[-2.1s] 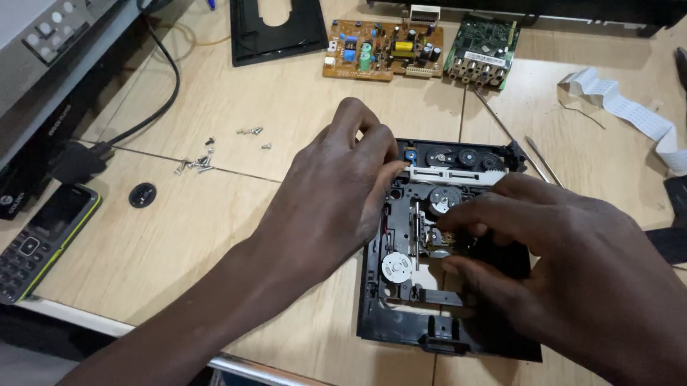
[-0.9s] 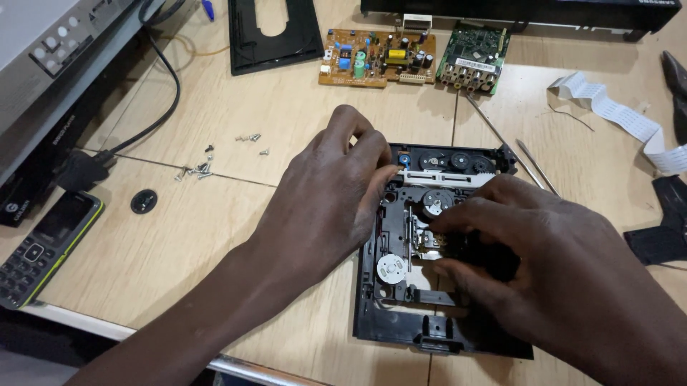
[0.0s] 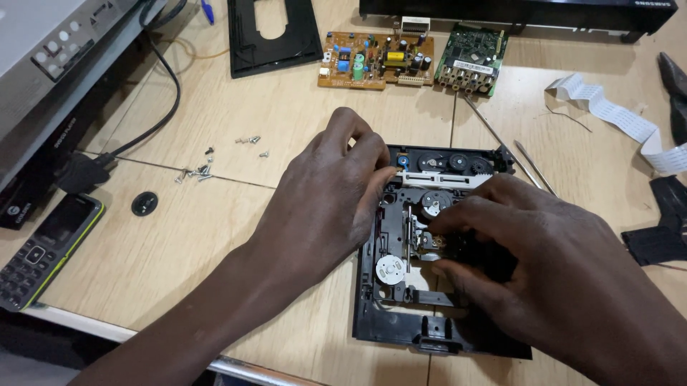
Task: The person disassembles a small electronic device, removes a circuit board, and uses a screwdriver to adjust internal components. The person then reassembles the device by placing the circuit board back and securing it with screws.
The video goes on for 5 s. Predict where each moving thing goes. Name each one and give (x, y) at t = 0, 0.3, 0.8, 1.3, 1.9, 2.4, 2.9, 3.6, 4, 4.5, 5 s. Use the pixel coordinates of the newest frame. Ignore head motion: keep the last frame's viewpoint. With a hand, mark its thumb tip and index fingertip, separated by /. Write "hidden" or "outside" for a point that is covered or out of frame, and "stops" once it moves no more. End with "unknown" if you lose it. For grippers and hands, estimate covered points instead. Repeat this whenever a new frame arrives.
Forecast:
laser pickup with small green circuit board: (432, 242) (439, 240) (443, 238) (444, 248) (464, 228) (460, 233) (454, 209) (446, 207) (450, 210) (442, 221) (439, 235)
short metal guide rod: (409, 240) (417, 234) (413, 236) (404, 210) (410, 216) (483, 276) (467, 215) (466, 191) (472, 197) (470, 221) (454, 252)
left hand: (394, 173)/(385, 165) (407, 162)/(400, 173) (426, 195)/(419, 193) (399, 155)/(400, 181) (417, 178)/(416, 162) (461, 224)/(452, 219) (460, 201)/(439, 192) (456, 223)/(449, 175) (455, 207)/(444, 183) (446, 256)/(454, 209) (436, 262)/(451, 225)
right hand: (435, 271)/(433, 236) (446, 265)/(447, 231) (451, 264)/(445, 222) (477, 272)/(453, 239) (476, 268)/(490, 215) (468, 278)/(483, 223) (470, 249)/(484, 237) (478, 241)/(478, 236) (479, 248)/(470, 160) (470, 278)/(468, 188) (481, 264)/(457, 216)

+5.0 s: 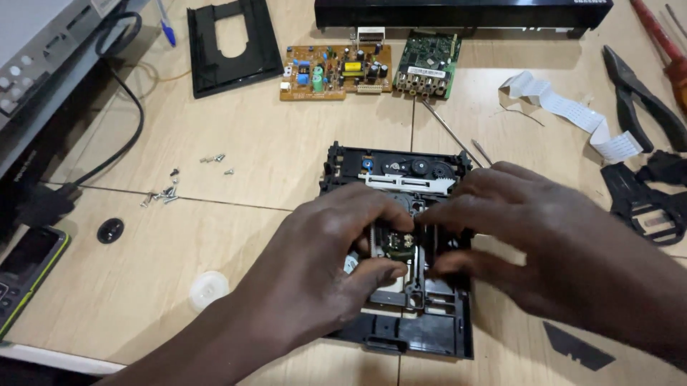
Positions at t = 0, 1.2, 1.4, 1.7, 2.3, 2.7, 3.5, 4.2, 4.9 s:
black disc drive chassis: (397, 252) (385, 255) (383, 255) (364, 261) (374, 253) (385, 248) (390, 244) (401, 236) (395, 239)
laser pickup with small green circuit board: (397, 242) (339, 184) (338, 188) (343, 194) (357, 204) (369, 223) (380, 233) (395, 234) (392, 236)
short metal guide rod: (416, 257) hidden hidden hidden hidden hidden (413, 250) (421, 239) (420, 242)
left hand: (398, 269)/(407, 232) (350, 200)/(344, 175) (349, 201)/(343, 177) (351, 211)/(350, 186) (359, 224)/(366, 197) (371, 247)/(383, 212) (386, 256)/(393, 225) (398, 261)/(396, 223) (398, 261)/(395, 223)
right hand: (442, 267)/(418, 222) (413, 250)/(385, 243) (399, 251)/(376, 250) (423, 266)/(391, 270) (431, 244)/(389, 257) (427, 249)/(389, 266) (462, 219)/(434, 211) (457, 244)/(443, 230) (444, 276)/(428, 246)

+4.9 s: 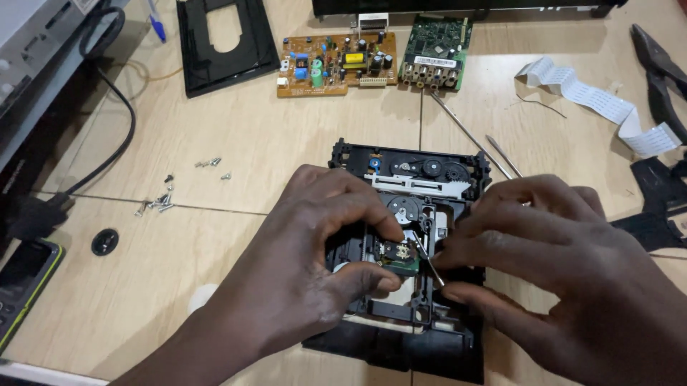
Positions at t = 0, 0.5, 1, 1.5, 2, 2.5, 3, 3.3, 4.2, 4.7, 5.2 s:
short metal guide rod: (427, 261) (423, 266) (421, 264) (421, 268) (424, 261) (423, 258) (429, 264) (427, 267) (421, 277) (428, 271) (422, 271)
left hand: (404, 283)/(400, 240) (397, 292)/(394, 245) (396, 284)/(405, 242) (399, 292)/(410, 242) (397, 291)/(423, 239) (397, 292)/(419, 249) (390, 291)/(414, 243) (387, 293)/(411, 242) (383, 293)/(409, 244) (385, 294)/(412, 238) (377, 286)/(405, 229)
right hand: (454, 296)/(436, 263) (434, 302)/(420, 232) (429, 302)/(428, 252) (428, 302)/(442, 260) (427, 297)/(454, 264) (424, 296)/(440, 264) (443, 280)/(439, 286) (465, 265)/(419, 286) (453, 232)/(447, 228) (456, 248)/(449, 232) (462, 240)/(441, 229)

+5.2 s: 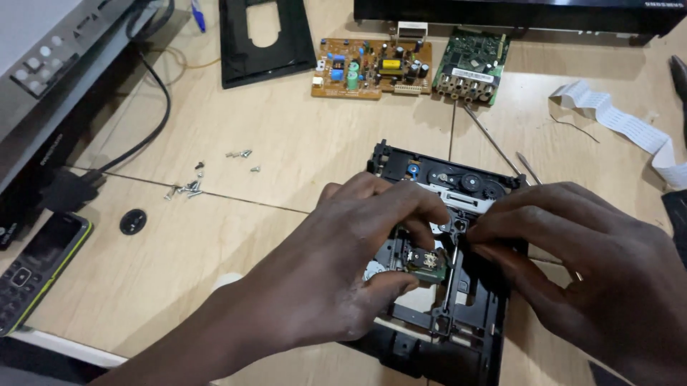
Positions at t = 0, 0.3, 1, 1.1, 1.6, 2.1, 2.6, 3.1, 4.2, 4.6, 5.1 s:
black disc drive chassis: (432, 268) (432, 272) (427, 267) (426, 267) (426, 267) (415, 265) stops
laser pickup with small green circuit board: (425, 263) (419, 259) (425, 262) (426, 261) (432, 265) (423, 246) (428, 254) (436, 253) (464, 211) (473, 220) (477, 219)
short metal guide rod: (451, 273) (451, 274) (453, 276) (452, 275) (467, 279) hidden hidden hidden (475, 253) (487, 263) (485, 263)
left hand: (407, 284)/(443, 230) (414, 283)/(434, 206) (422, 284)/(430, 249) (424, 282)/(431, 250) (432, 286)/(443, 254) (423, 274)/(425, 241) (419, 279)/(432, 246) (446, 295)/(439, 240) (429, 225)/(451, 189) (430, 239)/(457, 199) (434, 238)/(461, 197)
right hand: (492, 247)/(472, 234) (451, 284)/(452, 240) (486, 239)/(479, 219) (487, 236)/(479, 222) (489, 263)/(459, 235) (544, 231)/(524, 215) outside (575, 282)/(609, 335) (509, 310)/(511, 310) (517, 319)/(523, 326) (518, 319)/(520, 329)

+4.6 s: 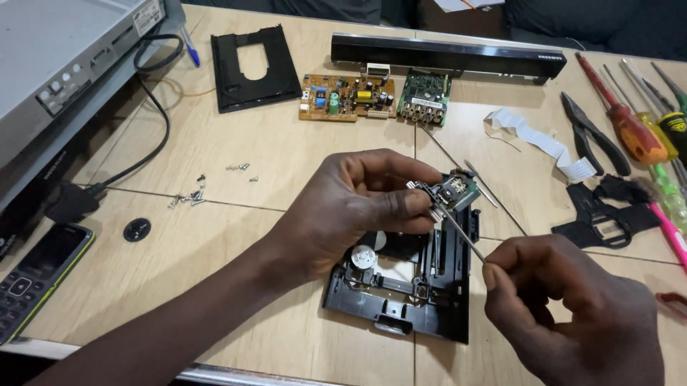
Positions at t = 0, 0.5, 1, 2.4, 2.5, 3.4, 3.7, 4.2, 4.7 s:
laser pickup with small green circuit board: (452, 192) (455, 191) (468, 223) (411, 246) (409, 248) (404, 240) stops
short metal guide rod: (462, 235) (460, 235) (451, 237) (390, 249) (389, 250) (382, 247) (381, 240) stops
left hand: (425, 206)/(439, 181) (427, 205)/(441, 180) (442, 225)/(456, 209) (378, 176)/(374, 175) (378, 178)/(376, 173) (375, 234)/(378, 182) (377, 270)/(383, 172) (372, 290)/(386, 185) (374, 291)/(389, 186)
right hand: (487, 273)/(492, 278) (488, 273)/(490, 280) (476, 268)/(467, 278) (417, 270)/(409, 237) (419, 270)/(410, 235) (410, 264)/(406, 228) stops

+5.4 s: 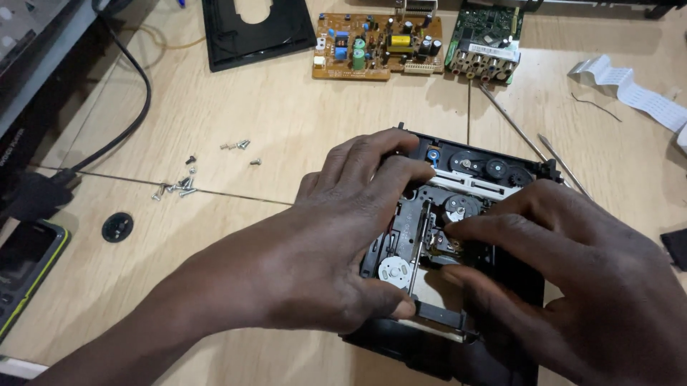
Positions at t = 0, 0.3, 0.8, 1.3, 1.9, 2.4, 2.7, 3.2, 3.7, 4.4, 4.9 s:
laser pickup with small green circuit board: (445, 248) (445, 253) (446, 256) (451, 260) (457, 258) (458, 258) (458, 258) (449, 258) (455, 248) (455, 253) (453, 265)
short metal guide rod: (420, 251) (419, 251) (421, 252) (424, 257) (423, 270) hidden hidden hidden (426, 260) stops
left hand: (402, 314)/(436, 186) (408, 314)/(428, 180) (412, 318)/(431, 182) (413, 321)/(433, 183) (407, 326)/(440, 179) (411, 327)/(438, 176) (408, 332)/(439, 182) (409, 323)/(435, 176) (414, 325)/(435, 179) (408, 333)/(436, 177) (409, 338)/(434, 178)
right hand: (453, 275)/(452, 229) (455, 282)/(452, 233) (459, 292)/(448, 241) (455, 293)/(455, 249) (436, 287)/(420, 247) (420, 322)/(419, 273) (416, 315)/(428, 282) (430, 284)/(436, 242) (450, 285)/(452, 229) (450, 292)/(454, 244) (453, 302)/(450, 255)

